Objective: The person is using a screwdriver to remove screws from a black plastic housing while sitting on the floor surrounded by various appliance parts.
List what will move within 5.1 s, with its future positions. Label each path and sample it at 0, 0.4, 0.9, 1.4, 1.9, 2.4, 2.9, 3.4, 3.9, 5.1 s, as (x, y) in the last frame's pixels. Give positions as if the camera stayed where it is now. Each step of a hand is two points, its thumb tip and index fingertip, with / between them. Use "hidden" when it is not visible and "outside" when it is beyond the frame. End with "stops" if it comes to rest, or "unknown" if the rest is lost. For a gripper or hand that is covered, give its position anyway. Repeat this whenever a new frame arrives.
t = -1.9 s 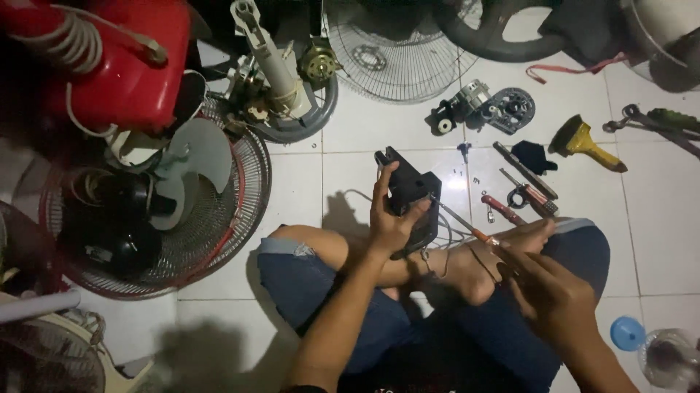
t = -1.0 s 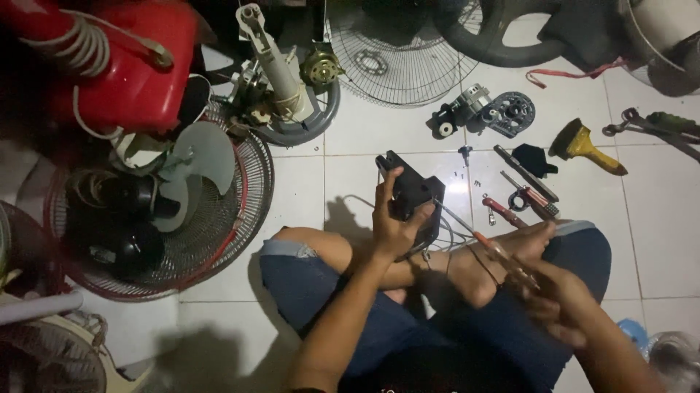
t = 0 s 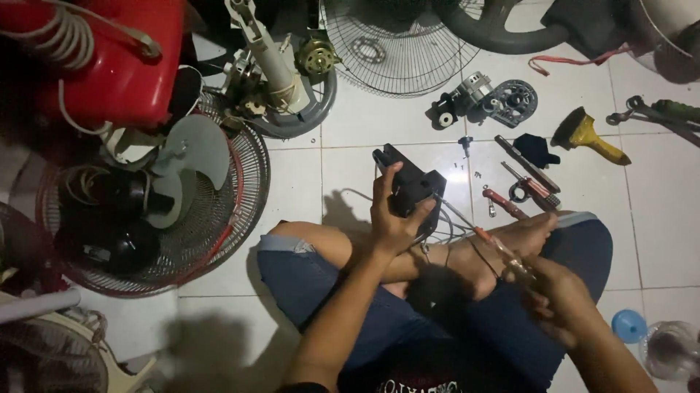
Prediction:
right hand: (532, 253)/(511, 271) (519, 255)/(507, 252) (534, 259)/(512, 266) (526, 264)/(513, 269) (522, 262)/(498, 269) (517, 253)/(482, 267) (514, 273)/(503, 257) (515, 254)/(500, 271) (502, 261)/(489, 260) (503, 266)/(494, 263)

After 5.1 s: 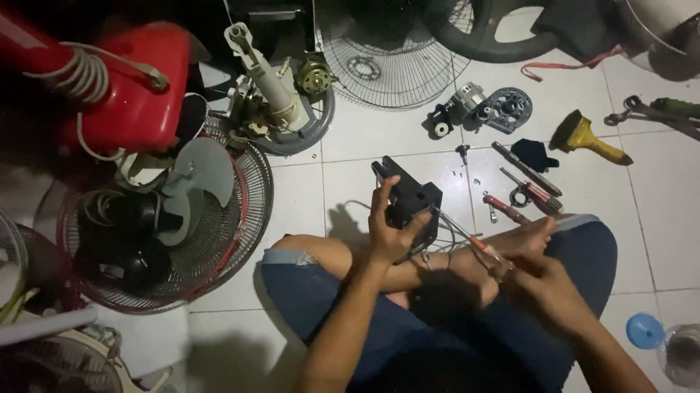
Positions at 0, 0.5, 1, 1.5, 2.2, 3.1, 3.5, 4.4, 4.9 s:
right hand: (503, 267)/(496, 265) (502, 278)/(503, 257) (499, 275)/(501, 253) (503, 272)/(504, 254) (514, 283)/(516, 262) (508, 291)/(515, 255) (518, 276)/(502, 259) (512, 278)/(519, 255) (515, 274)/(506, 262)

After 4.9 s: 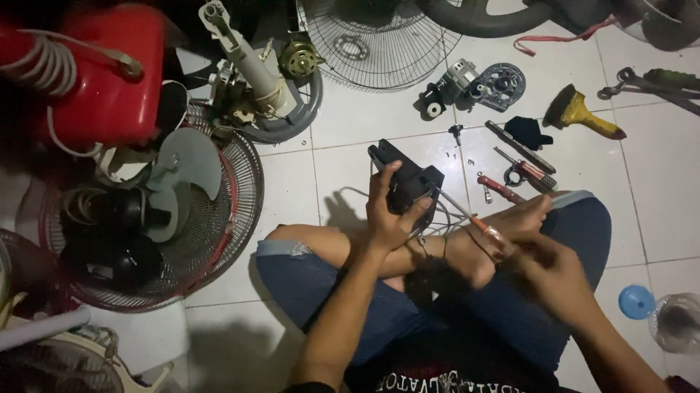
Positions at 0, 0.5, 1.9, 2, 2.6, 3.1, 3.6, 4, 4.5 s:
right hand: (513, 252)/(504, 240) (514, 235)/(496, 259) (494, 264)/(495, 235) (493, 266)/(495, 240) (494, 263)/(495, 245) (500, 265)/(497, 228) (514, 259)/(498, 238) (518, 245)/(492, 252) (522, 253)/(502, 248)

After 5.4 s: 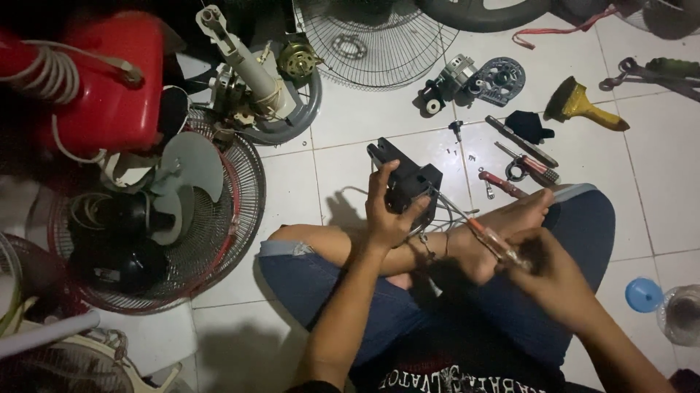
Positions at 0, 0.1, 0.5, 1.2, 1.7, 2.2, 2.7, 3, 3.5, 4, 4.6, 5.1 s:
orange-handled screwdriver: (479, 228) (480, 225) (481, 226) (474, 229) (474, 233) (484, 226) (535, 139) (498, 131) (466, 138) (486, 131) (470, 138) (476, 135)
left hand: (426, 199)/(398, 163) (425, 198)/(396, 162) (426, 199)/(397, 162) (425, 199)/(396, 161) (423, 200)/(394, 163) (408, 197)/(376, 153) (391, 193)/(383, 172) (392, 197)/(390, 179) (406, 172)/(392, 171) (390, 183)/(390, 173) stops
right hand: (510, 273)/(509, 238) (512, 273)/(516, 245) (519, 235)/(505, 250) (493, 263)/(488, 245) (502, 240)/(478, 254) (519, 252)/(494, 256) (507, 159)/(512, 154) (486, 149)/(491, 142) (468, 146)/(467, 145) (480, 146)/(481, 142) (475, 154)/(472, 143) (473, 148)/(473, 146)

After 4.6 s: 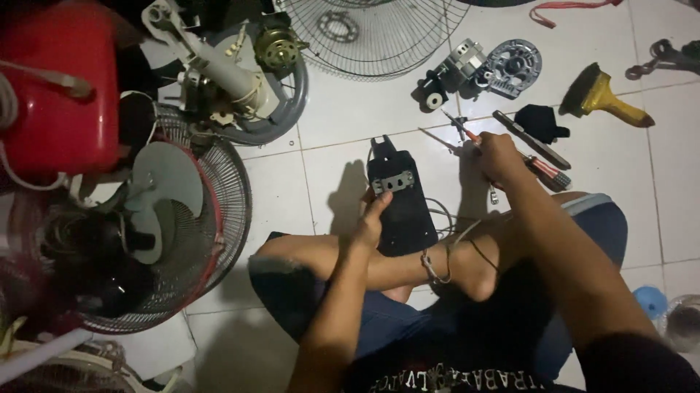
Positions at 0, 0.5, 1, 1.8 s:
orange-handled screwdriver: (476, 139) (482, 136) (475, 167) (426, 202)
left hand: (393, 197)/(393, 176) (390, 195)/(393, 182) (408, 209)/(404, 191) (404, 209)/(386, 175)
right hand: (480, 157)/(478, 144) (478, 150)/(478, 148) (429, 200)/(453, 194) (399, 201)/(405, 194)

